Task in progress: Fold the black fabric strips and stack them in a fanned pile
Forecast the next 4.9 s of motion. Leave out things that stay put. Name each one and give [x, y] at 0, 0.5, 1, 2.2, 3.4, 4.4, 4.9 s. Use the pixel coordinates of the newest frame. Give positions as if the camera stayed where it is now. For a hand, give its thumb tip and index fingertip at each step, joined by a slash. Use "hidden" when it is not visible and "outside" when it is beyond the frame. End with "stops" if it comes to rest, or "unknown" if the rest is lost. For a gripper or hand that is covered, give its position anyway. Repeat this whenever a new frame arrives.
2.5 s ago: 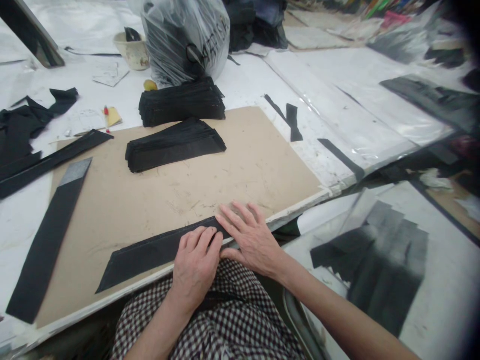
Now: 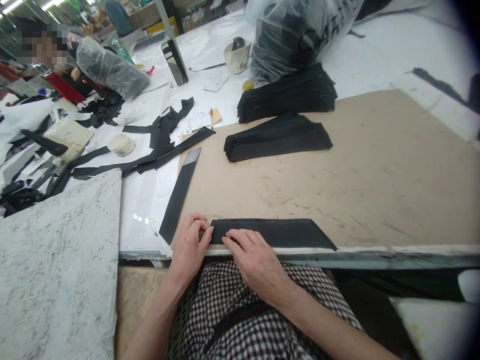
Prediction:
left hand: [209, 227]/[208, 232] [208, 229]/[203, 220] [218, 242]/[215, 228] [202, 231]/[203, 223] [210, 245]/[215, 233] [214, 235]/[219, 221] [204, 254]/[209, 242]
right hand: [234, 252]/[223, 240] [233, 250]/[224, 241] [224, 254]/[228, 247] [230, 250]/[223, 243] stops

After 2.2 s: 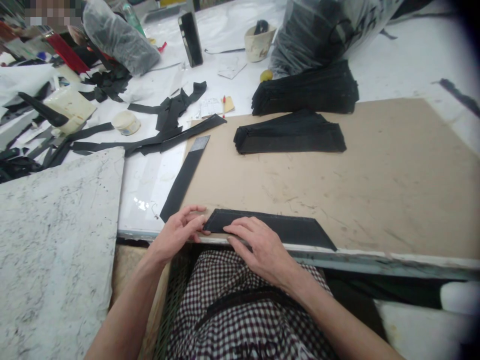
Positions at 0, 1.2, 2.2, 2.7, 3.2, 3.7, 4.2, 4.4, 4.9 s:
left hand: [206, 218]/[207, 211] [211, 233]/[217, 222] [216, 224]/[223, 210] [205, 240]/[211, 230] [211, 238]/[217, 224] [258, 244]/[268, 237] [264, 243]/[270, 237] [278, 242]/[285, 237] [282, 239]/[287, 234]
right hand: [232, 239]/[225, 232] [232, 240]/[222, 225] [232, 240]/[223, 225] [231, 240]/[223, 225] [231, 240]/[225, 227] [326, 264]/[314, 251] [328, 249]/[316, 233] [330, 248]/[320, 234] [287, 213]/[289, 214]

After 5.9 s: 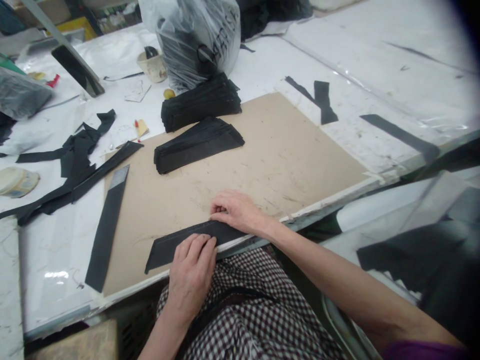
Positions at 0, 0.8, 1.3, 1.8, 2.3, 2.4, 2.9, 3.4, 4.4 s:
black fabric strip with angled ends: [197, 235] [199, 238] [201, 236] [199, 238] [197, 239] [198, 239] [195, 270] [197, 266] [195, 234]
left hand: [212, 253]/[217, 240] [187, 269]/[191, 253] [167, 270]/[169, 255] [157, 252]/[150, 251] [153, 257]/[147, 247] [153, 259]/[151, 248] [118, 316]/[125, 323] [120, 312]/[130, 316] [218, 218]/[219, 205]
right hand: [213, 216]/[215, 216] [232, 251]/[221, 238] [250, 228]/[240, 217] [241, 222]/[249, 215] [240, 223]/[248, 227] [240, 226]/[243, 224] [270, 234]/[267, 241] [272, 234]/[266, 240] [245, 222]/[238, 212]

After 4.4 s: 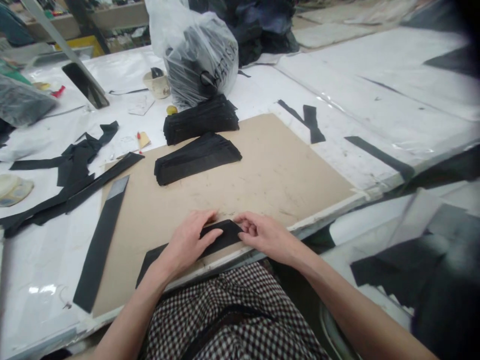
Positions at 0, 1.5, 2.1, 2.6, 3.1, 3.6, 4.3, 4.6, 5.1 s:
black fabric strip with angled ends: [193, 247] [197, 245] [198, 245] [197, 247] [184, 253] [182, 253] [188, 251] stops
left hand: [217, 231]/[218, 217] [216, 239]/[225, 226] [196, 239]/[197, 230] [182, 253]/[193, 240] [159, 261]/[171, 249] [154, 266]/[165, 251] [145, 262]/[149, 252] [145, 262]/[145, 259] [144, 261]/[147, 261]
right hand: [243, 235]/[236, 225] [244, 230]/[233, 223] [223, 233]/[212, 224] [215, 244]/[205, 233] [200, 252]/[185, 239] [182, 258]/[170, 246] [173, 259]/[155, 251] [174, 254]/[159, 248] [167, 260]/[156, 254]

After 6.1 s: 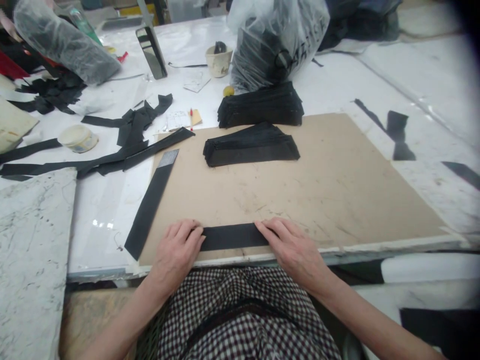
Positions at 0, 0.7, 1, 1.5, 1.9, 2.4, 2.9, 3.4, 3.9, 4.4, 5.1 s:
black fabric strip with angled ends: [233, 236] [233, 235] [232, 235] [232, 234] [232, 235] [232, 235] [231, 235] [226, 236] [230, 237] [244, 251] [247, 243]
left hand: [200, 239]/[204, 231] [197, 238]/[203, 231] [195, 241]/[202, 235] [198, 233]/[202, 225] [200, 229]/[205, 227] [194, 237]/[203, 229] [193, 244]/[204, 229] [183, 244]/[189, 235] [196, 238]/[191, 239] [180, 269]/[187, 279] [195, 252]/[194, 259]
right hand: [271, 240]/[258, 224] [226, 252]/[217, 241] [215, 256]/[208, 245] [215, 257]/[208, 244] [221, 244]/[213, 235] [222, 240]/[212, 227] [221, 243]/[209, 228] [267, 236]/[258, 224] [267, 230]/[271, 231] [307, 251]/[298, 254] [309, 243]/[302, 245]

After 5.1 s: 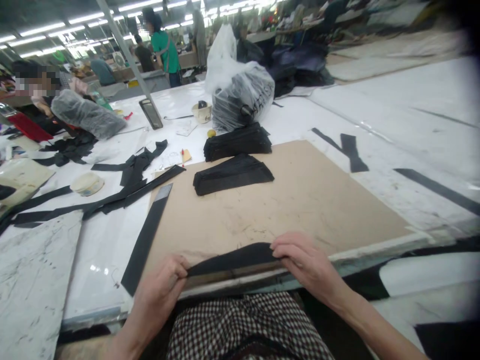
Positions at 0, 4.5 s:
left hand: [185, 275]/[184, 281] outside

